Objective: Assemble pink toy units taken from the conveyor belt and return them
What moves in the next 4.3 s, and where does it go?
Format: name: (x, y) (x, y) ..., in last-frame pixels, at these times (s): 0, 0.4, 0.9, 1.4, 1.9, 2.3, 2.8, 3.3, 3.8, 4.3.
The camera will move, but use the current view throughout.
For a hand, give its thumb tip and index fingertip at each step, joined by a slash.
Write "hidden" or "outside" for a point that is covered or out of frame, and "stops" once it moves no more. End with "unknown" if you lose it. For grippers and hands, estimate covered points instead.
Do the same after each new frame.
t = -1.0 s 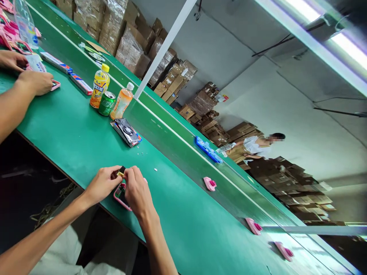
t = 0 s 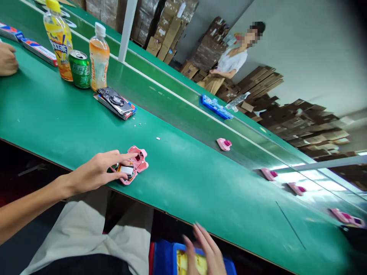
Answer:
pink toy camera: (132, 165) (133, 165) (132, 168) (133, 167) (133, 166) (132, 166) (126, 152) (137, 134) (140, 128) (140, 133)
left hand: (128, 171)/(137, 157) (132, 183)/(143, 160) (123, 164)/(126, 167) (122, 171)/(128, 168) (117, 180)/(127, 174) (117, 179)/(126, 176) (114, 156)/(118, 148) (126, 115)/(141, 117) (125, 114)/(133, 113) (138, 124)/(131, 121)
right hand: (171, 219)/(173, 205) (136, 180)/(126, 175) (136, 185)/(125, 178) (132, 186)/(126, 174) (132, 187)/(128, 180) (133, 145)/(147, 160) (131, 138)/(132, 141) unknown

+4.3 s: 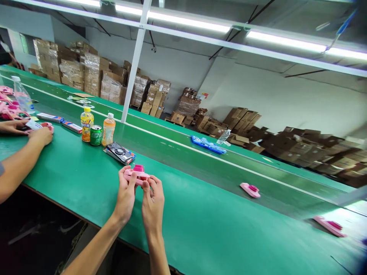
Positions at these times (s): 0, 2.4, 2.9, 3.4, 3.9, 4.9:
pink toy camera: (137, 176) (191, 168) stops
pink toy camera: hidden (83, 163) (92, 170) (137, 200) (138, 198) (130, 214)
left hand: (135, 169)/(130, 166) (121, 195)/(122, 191) (90, 165)/(89, 165) (116, 198)/(119, 187) (125, 192)/(127, 194) (130, 195)/(128, 205)

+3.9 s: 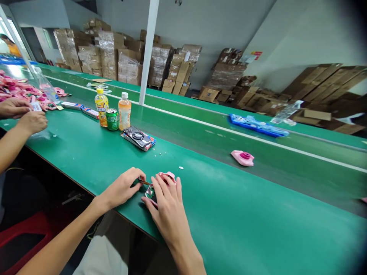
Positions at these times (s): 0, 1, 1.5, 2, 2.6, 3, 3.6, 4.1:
pink toy camera: (158, 189) (149, 206) (149, 206) (159, 199) (154, 196) (155, 197) (159, 196) (161, 204)
yellow adhesive backing paper: hidden (140, 186) (192, 270) hidden hidden hidden hidden hidden
left hand: (143, 182)/(145, 184) (148, 186)/(146, 195) (149, 189)/(149, 179) (149, 204)/(160, 198) (152, 215)/(158, 186) (148, 194)/(151, 200) (151, 213)/(157, 204) (151, 216)/(160, 207)
right hand: (145, 192)/(149, 175) (149, 187)/(143, 190) outside/(193, 265) outside (163, 214)/(149, 199) (169, 218)/(154, 200) (166, 224)/(151, 205) (151, 187)/(164, 188)

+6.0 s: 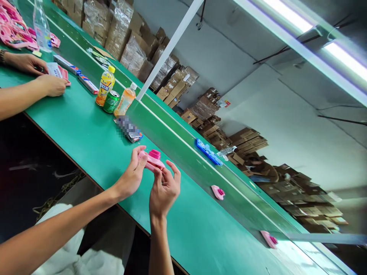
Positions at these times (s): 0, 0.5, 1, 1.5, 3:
pink toy camera: (152, 161) (149, 168) (184, 161) (190, 162) (190, 162)
left hand: (145, 152)/(146, 149) (147, 158)/(146, 157) (120, 170)/(123, 159) (125, 176)/(126, 162) (126, 175)/(126, 162)
right hand: (157, 166)/(154, 166) (154, 171)/(153, 174) (186, 155)/(188, 159) (167, 158)/(177, 150) (159, 163)/(156, 164)

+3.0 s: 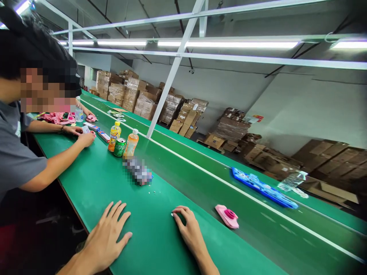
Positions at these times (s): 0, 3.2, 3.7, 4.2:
pink toy camera: (90, 135) (90, 135) (90, 135) (115, 178)
left hand: (130, 231)/(131, 211) (128, 220)/(130, 212) (124, 217)/(126, 202) (116, 179)/(114, 175)

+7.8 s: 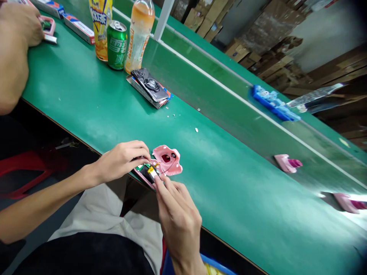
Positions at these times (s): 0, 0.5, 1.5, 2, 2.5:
pink toy camera: (159, 166) (166, 159) hidden hidden (234, 158)
left hand: (148, 159)/(150, 163) (144, 176)/(153, 168) (143, 120)/(157, 103) (168, 91)/(183, 95) (167, 121)/(169, 117)
right hand: (160, 187)/(153, 177) (154, 183)/(151, 167) (188, 118)/(172, 104) (221, 103)/(204, 133) (191, 150)/(191, 134)

